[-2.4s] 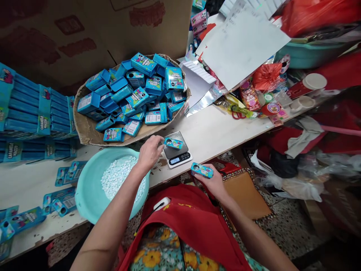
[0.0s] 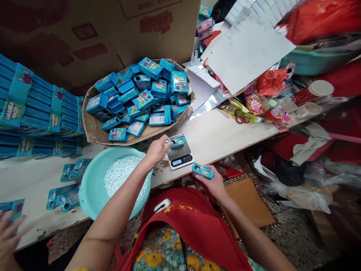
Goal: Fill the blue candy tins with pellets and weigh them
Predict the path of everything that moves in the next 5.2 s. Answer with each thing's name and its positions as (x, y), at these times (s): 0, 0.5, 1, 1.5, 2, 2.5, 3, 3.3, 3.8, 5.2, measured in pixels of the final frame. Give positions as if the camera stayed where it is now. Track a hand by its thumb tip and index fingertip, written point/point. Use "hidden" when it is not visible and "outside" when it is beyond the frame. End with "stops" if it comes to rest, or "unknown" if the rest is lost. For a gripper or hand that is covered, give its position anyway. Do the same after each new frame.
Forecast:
blue candy tin: (178, 141) (178, 141) (178, 141) (178, 141) (178, 141) (178, 141) (178, 141) (178, 141) (179, 142) (68, 185)
blue candy tin: (203, 172) (206, 172) (204, 172) (205, 173) (206, 174) (205, 173) (205, 173) (204, 173) (205, 173) (147, 168)
left hand: (171, 143)/(170, 146) (171, 138)/(168, 144) (141, 161)/(141, 156) (167, 151)/(164, 152) (173, 145)/(175, 142) (169, 141)/(172, 141) (149, 154)/(149, 157) (160, 151)/(159, 152) (177, 151)/(174, 139) (148, 180)/(147, 179)
right hand: (197, 176)/(203, 170) (200, 177)/(205, 171) (198, 176)/(203, 170) (199, 177)/(204, 171) (200, 178)/(206, 172) (200, 177)/(205, 172) (199, 177)/(205, 172) (199, 177)/(204, 172) (198, 178)/(203, 172) (136, 178)/(145, 166)

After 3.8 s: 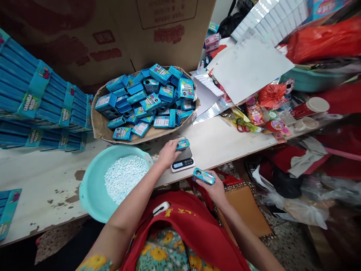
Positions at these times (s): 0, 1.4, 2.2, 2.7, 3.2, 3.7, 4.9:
blue candy tin: (182, 144) (67, 179) stops
blue candy tin: (204, 177) (149, 168) (129, 179) (141, 167) (176, 149) stops
blue candy tin: hidden hidden hidden hidden hidden (142, 135) (223, 198)
left hand: (178, 153)/(177, 142) (148, 180)/(146, 180) (88, 168)/(98, 177) (108, 171)/(105, 169) (151, 111)/(147, 99) (144, 136)/(139, 130) (133, 192)/(134, 188)
right hand: (197, 181)/(202, 175) (138, 176)/(147, 165) (125, 184)/(124, 175) (135, 177)/(139, 163) (172, 152)/(178, 144) (194, 158)/(198, 149) (239, 186)/(215, 181)

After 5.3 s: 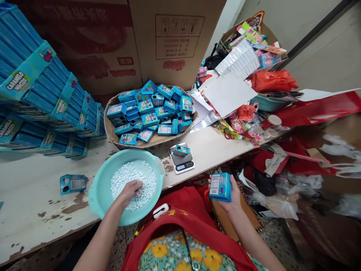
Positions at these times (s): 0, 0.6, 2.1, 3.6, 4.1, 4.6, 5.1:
blue candy tin: (182, 151) (184, 150) (84, 166) stops
blue candy tin: (220, 187) (219, 177) (161, 189) (137, 180) (136, 178) (134, 179) (136, 166)
left hand: (143, 181)/(142, 184) (180, 146)/(185, 147) (137, 185)/(126, 185) (117, 167)/(116, 168) (120, 166)/(118, 167) (121, 168)/(121, 169) (122, 158)/(123, 159)
right hand: (229, 176)/(217, 175) (226, 169)/(215, 169) (159, 185)/(158, 187) (135, 185)/(135, 176) (135, 184)/(135, 174) (133, 185)/(132, 176) (134, 172)/(134, 163)

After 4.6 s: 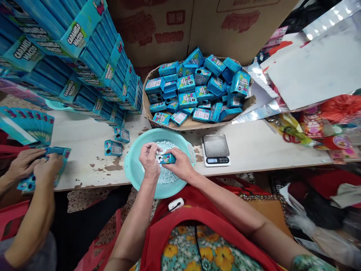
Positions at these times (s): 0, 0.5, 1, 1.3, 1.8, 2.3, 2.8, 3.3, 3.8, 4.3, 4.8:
blue candy tin: (167, 159) (171, 146) (182, 146) (180, 146) (166, 165) (169, 164) (170, 162) (170, 157) (197, 148) (219, 141) (219, 141)
left hand: (156, 145)/(155, 145) (160, 135)/(160, 136) (187, 160)/(185, 159) (175, 182)/(173, 180) (144, 153)/(147, 157) (148, 146)/(152, 152) (155, 144)/(159, 153) (154, 138)/(157, 147) (167, 143)/(160, 139) (169, 139)/(166, 138) (164, 156)/(160, 151)
right hand: (164, 164)/(165, 155) (168, 152)/(169, 143) (178, 150)/(184, 144) (178, 148)/(184, 142) (164, 170)/(165, 162) (166, 168)/(167, 160) (168, 166)/(169, 159) (169, 162)/(171, 153) (201, 153)/(205, 143) (238, 123)/(248, 113) (234, 86)/(235, 85)

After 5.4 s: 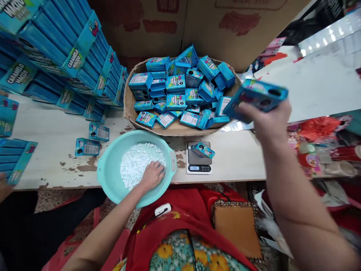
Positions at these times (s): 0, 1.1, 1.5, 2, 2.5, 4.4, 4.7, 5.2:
blue candy tin: (254, 100) (154, 167) (152, 159) (148, 173) (140, 171) (156, 174) (154, 171) (142, 178)
left hand: (165, 171)/(164, 170) (127, 160)/(126, 162) (124, 159)/(124, 163) (119, 160)/(119, 163) (112, 158)/(117, 164) (162, 179)/(160, 177) (138, 169)/(140, 169) (117, 159)/(123, 165)
right hand: (238, 107)/(254, 90) (148, 168)/(156, 161) (168, 148)/(147, 150) (155, 160)/(143, 161) (136, 177)/(138, 168) (153, 177)/(159, 170) (152, 174)/(157, 167) (138, 182)/(142, 173)

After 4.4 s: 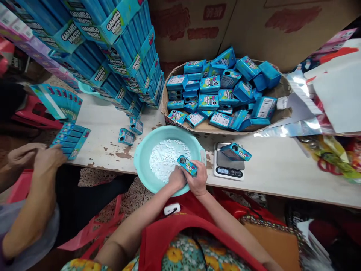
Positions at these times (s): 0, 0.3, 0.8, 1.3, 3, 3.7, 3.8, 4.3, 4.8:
blue candy tin: (187, 166) (187, 161) (176, 166) (178, 160) (191, 158) (184, 161) (183, 160) (198, 164) (269, 186)
left hand: (189, 174)/(186, 173) (171, 158)/(171, 159) (160, 143)/(162, 149) (164, 141)/(166, 148) (169, 157)/(170, 161) (169, 137)/(170, 149) (168, 136)/(169, 149) (166, 137)/(166, 147) (253, 124)/(243, 136)
right hand: (184, 169)/(191, 162) (184, 164)/(190, 158) (171, 169)/(176, 161) (174, 167)/(177, 159) (186, 161)/(193, 153) (179, 165)/(184, 157) (179, 164)/(184, 156) (195, 172)/(200, 160) (268, 189)/(274, 186)

